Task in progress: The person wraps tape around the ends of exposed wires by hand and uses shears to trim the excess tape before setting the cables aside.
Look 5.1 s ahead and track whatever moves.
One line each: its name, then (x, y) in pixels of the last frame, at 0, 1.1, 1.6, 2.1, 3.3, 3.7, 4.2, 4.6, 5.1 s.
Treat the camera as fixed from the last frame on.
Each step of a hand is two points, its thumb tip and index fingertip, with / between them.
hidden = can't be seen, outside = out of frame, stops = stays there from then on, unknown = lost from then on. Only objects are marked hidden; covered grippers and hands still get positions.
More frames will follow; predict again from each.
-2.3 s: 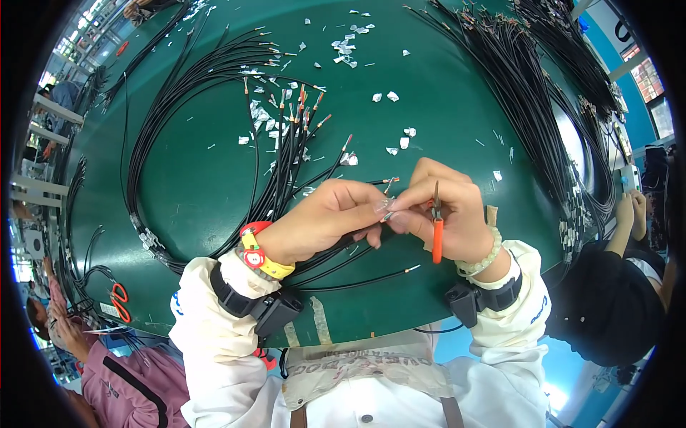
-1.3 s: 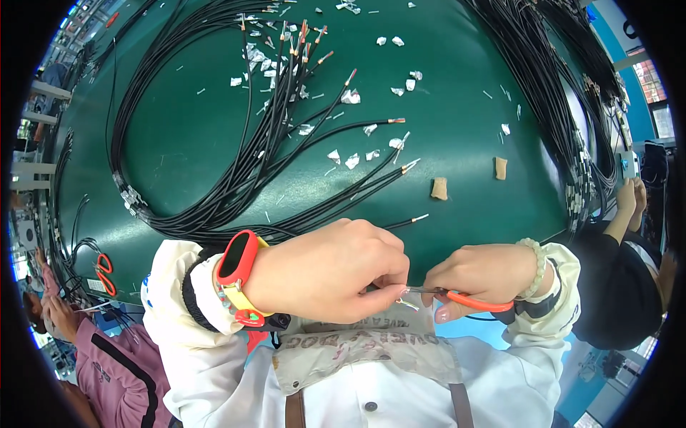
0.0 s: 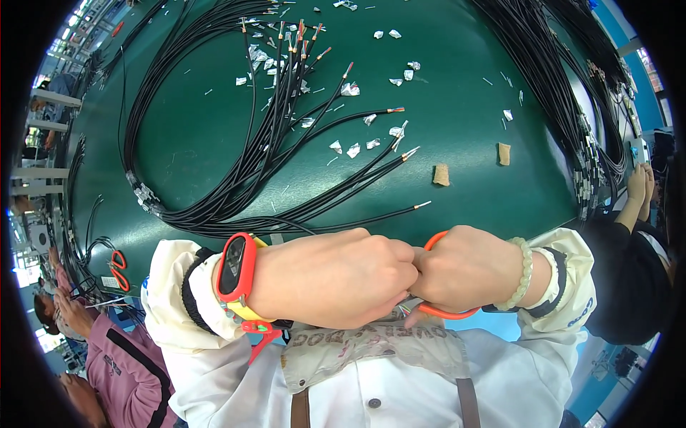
orange-handled shears: (434, 287) (468, 110) (394, 122) (416, 148) (412, 158) (410, 159) (431, 141) (435, 134) (434, 129)
black cable with stripped end: (391, 300) (271, 96) hidden hidden hidden hidden hidden hidden hidden
black cable with stripped end: (377, 159) (377, 159) (374, 131) (360, 132) (360, 133) (363, 133) (362, 125) (365, 127) (368, 121)
left hand: (391, 296)/(376, 289) (275, 63)/(275, 70) (346, 93)/(355, 67) (375, 143)/(379, 140) (372, 144)/(384, 134) (374, 140)/(380, 133) (380, 140)/(380, 129) (376, 141)/(378, 130) (375, 132)/(385, 132)
right hand: (415, 324)/(428, 282) (434, 108)/(442, 95) (382, 111)/(404, 113) (390, 136)/(408, 134) (381, 182)/(398, 126) (381, 174)/(391, 133) (390, 132)/(400, 125) (391, 127)/(402, 129) (391, 126)/(403, 127)

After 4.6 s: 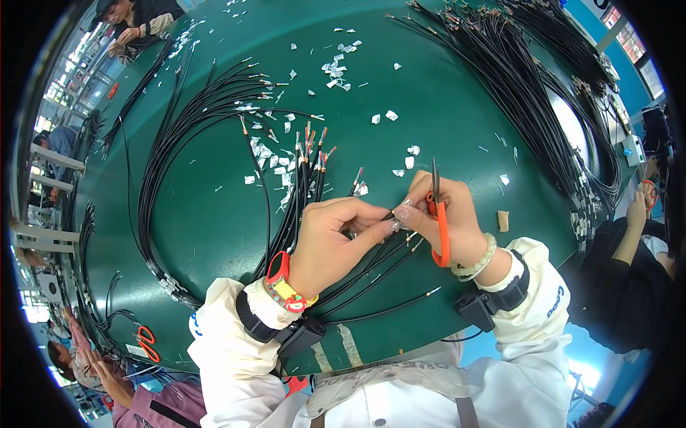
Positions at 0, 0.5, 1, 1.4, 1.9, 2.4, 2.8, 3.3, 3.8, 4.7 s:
orange-handled shears: (439, 214) (438, 211) (438, 219) (434, 229) (446, 202) (447, 206) (432, 208) (424, 209) (436, 205) (430, 211)
left hand: (385, 225)/(386, 213) (384, 221)/(393, 218) (378, 225)/(384, 219) (387, 219)/(390, 216) (383, 228)/(387, 223) (386, 223)/(396, 216) (377, 219)/(393, 225) (366, 216)/(384, 220) (371, 215)/(388, 223) (380, 213)/(389, 211)
right hand: (398, 213)/(409, 213) (399, 213)/(410, 212) (408, 217)/(415, 217) (411, 218)/(415, 223) (406, 194)/(412, 189) (406, 204)/(408, 202) (392, 204)/(399, 205) (388, 204)/(393, 204) (397, 200)/(392, 191) (400, 199)/(404, 192)

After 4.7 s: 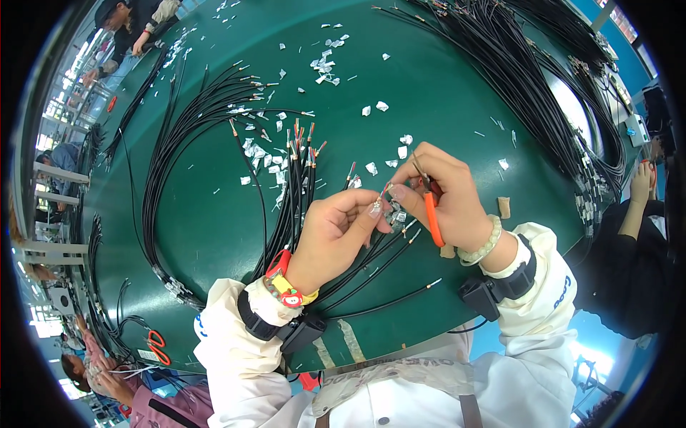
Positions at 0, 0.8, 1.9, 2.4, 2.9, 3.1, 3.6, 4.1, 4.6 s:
orange-handled shears: (430, 203) (430, 197) (367, 196) (369, 214) (448, 249) (448, 226) (435, 241) (437, 259) (448, 270)
black cable with stripped end: (372, 210) (370, 211) (319, 200) (330, 210) (383, 236) (377, 219) (368, 222) (371, 241) (355, 215)
left hand: (379, 208)/(389, 205) (377, 207)/(387, 203) (330, 198)/(329, 199) (335, 204)/(343, 211) (400, 228)/(408, 241) (393, 216)/(400, 221) (392, 229)/(405, 214) (380, 221)/(371, 225) (352, 202)/(359, 215)
right hand: (398, 192)/(402, 185) (392, 196)/(396, 194) (346, 203)/(353, 183) (352, 230)/(359, 212) (410, 235)/(412, 232) (409, 205)/(416, 200) (393, 214)/(400, 211) (398, 238)/(401, 239) (427, 265)/(405, 249)

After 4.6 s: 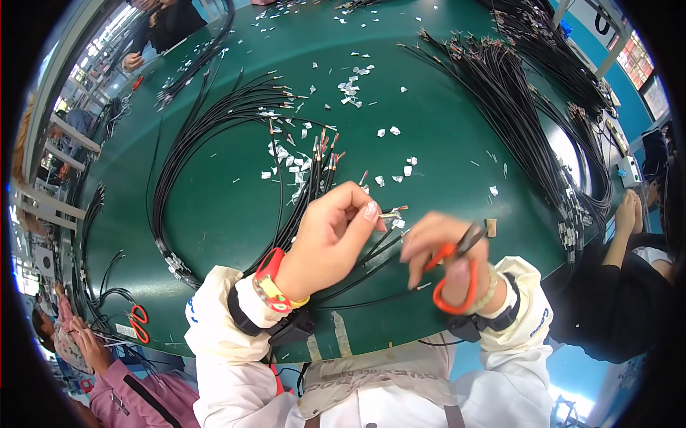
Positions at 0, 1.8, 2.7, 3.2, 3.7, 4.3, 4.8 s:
orange-handled shears: (456, 265) (419, 189) (434, 197) (446, 207) (449, 226) (450, 243) (428, 250)
black cable with stripped end: hidden hidden (363, 248) (383, 238) (399, 236) (399, 240) (390, 235)
left hand: (372, 205)/(376, 218) (194, 107)/(200, 108) (368, 266)/(359, 240) (389, 251)/(386, 242) (404, 241)/(399, 244) (403, 245)/(406, 234) (395, 233)/(399, 231)
right hand: (438, 259)/(417, 247) (412, 158)/(393, 173) (420, 171)/(419, 165) (419, 193)/(424, 192) (416, 217)/(428, 222) (417, 241)/(425, 232) (402, 268)/(411, 212)

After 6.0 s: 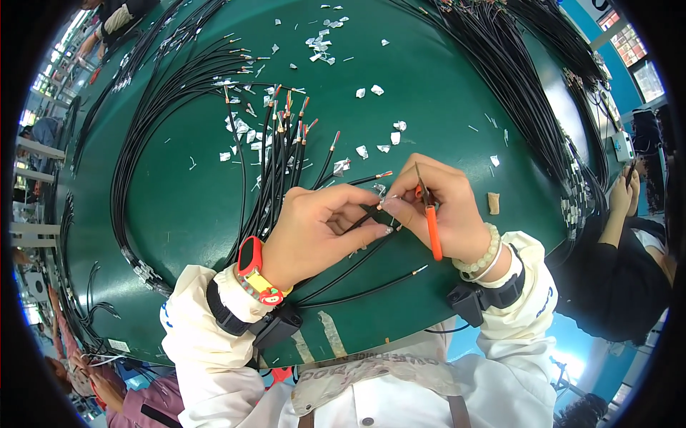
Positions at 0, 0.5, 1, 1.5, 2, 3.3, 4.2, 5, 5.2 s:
orange-handled shears: (430, 214) (436, 207) (422, 224) (441, 198) (432, 201) (440, 203) (418, 215) (427, 200) (425, 201)
black cable with stripped end: (364, 217) (369, 229) (362, 206) (366, 210) (363, 218) (363, 214) (355, 210) (351, 206) (358, 211)
left hand: (375, 219)/(374, 212) (379, 229)/(384, 225) (372, 205)/(376, 200) (379, 207)/(382, 198) (375, 215)/(379, 212) (372, 211)/(372, 209) (366, 206)/(366, 207) (361, 213)/(357, 202) (367, 215)/(365, 201)
right hand: (390, 208)/(397, 197) (395, 211)/(396, 207) (388, 206)/(389, 202) (394, 188)/(399, 177) (392, 197)/(394, 196) (396, 198)/(400, 193) (386, 203)/(387, 199) (386, 200)/(388, 195) (384, 198)/(387, 190)

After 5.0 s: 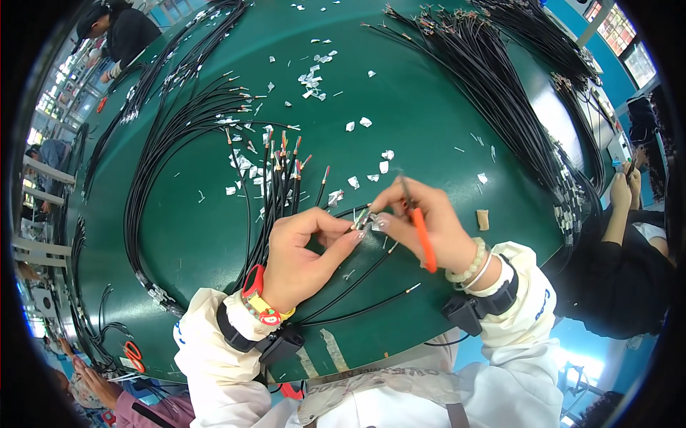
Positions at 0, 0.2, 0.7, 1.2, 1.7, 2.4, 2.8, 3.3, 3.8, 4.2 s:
orange-handled shears: (418, 223) (416, 224) (426, 237) (426, 231) (419, 224) (439, 230) (396, 274) (393, 273) (388, 272) (384, 272)
left hand: (357, 238)/(354, 228) (363, 239)/(361, 226) (365, 235)/(370, 233) (351, 218)/(352, 229) (354, 217)/(355, 232) (346, 217)/(343, 226) (352, 226)/(348, 233) (353, 229)/(350, 234) (351, 229)/(348, 233) (345, 233)/(340, 232)
right hand: (380, 224)/(381, 220) (378, 223)/(379, 216) (379, 236)/(383, 229) (383, 224)/(391, 215) (379, 220)/(386, 215) (410, 214)/(402, 219) (380, 256)/(374, 300) (375, 256)/(381, 295) (390, 226)/(370, 292) (398, 210)/(362, 290)

